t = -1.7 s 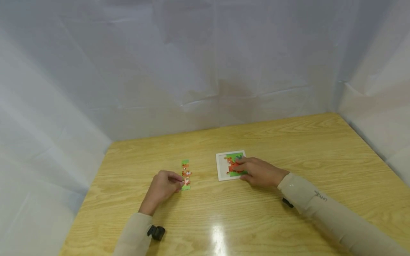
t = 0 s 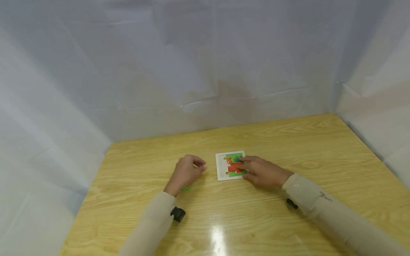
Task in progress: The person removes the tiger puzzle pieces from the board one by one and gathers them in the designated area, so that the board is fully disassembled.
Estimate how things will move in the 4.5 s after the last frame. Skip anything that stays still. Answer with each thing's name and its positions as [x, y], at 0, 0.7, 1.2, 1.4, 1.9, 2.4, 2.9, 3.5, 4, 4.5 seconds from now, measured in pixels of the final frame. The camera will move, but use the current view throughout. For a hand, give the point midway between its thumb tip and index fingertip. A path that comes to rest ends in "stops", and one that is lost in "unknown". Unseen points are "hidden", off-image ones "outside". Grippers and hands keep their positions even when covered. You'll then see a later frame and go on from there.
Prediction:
left hand: [201, 165] [217, 158] stops

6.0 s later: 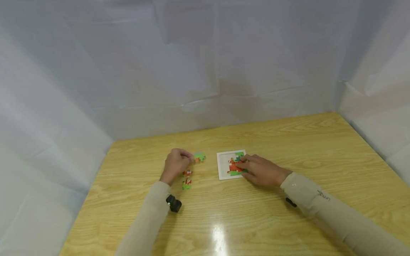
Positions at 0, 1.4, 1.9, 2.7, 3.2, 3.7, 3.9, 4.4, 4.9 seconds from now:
left hand: [188, 157] [187, 160] [187, 160] [196, 160] [215, 160] [223, 161] stops

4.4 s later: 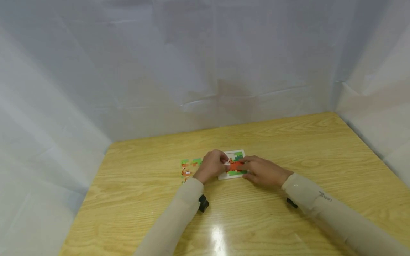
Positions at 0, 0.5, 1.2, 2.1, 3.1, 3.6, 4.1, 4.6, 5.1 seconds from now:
orange tiger body puzzle piece: [233, 164] [233, 164] [233, 164] [233, 163] [220, 163] [205, 166] [198, 170] stops
left hand: [224, 162] [224, 163] [224, 163] [223, 160] [212, 157] [197, 161] [190, 165] stops

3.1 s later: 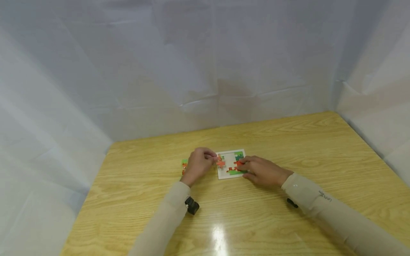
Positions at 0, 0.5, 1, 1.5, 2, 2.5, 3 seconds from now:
orange tiger body puzzle piece: [220, 162] [205, 165] [198, 170] [197, 171] [198, 171] [198, 171] [199, 174]
left hand: [212, 157] [197, 160] [190, 165] stops

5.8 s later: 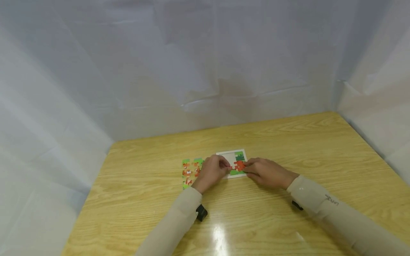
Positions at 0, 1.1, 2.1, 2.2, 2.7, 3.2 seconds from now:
tiger legs and grass puzzle piece: [234, 171] [207, 172] [201, 183] stops
left hand: [225, 167] [198, 168] [191, 179] stops

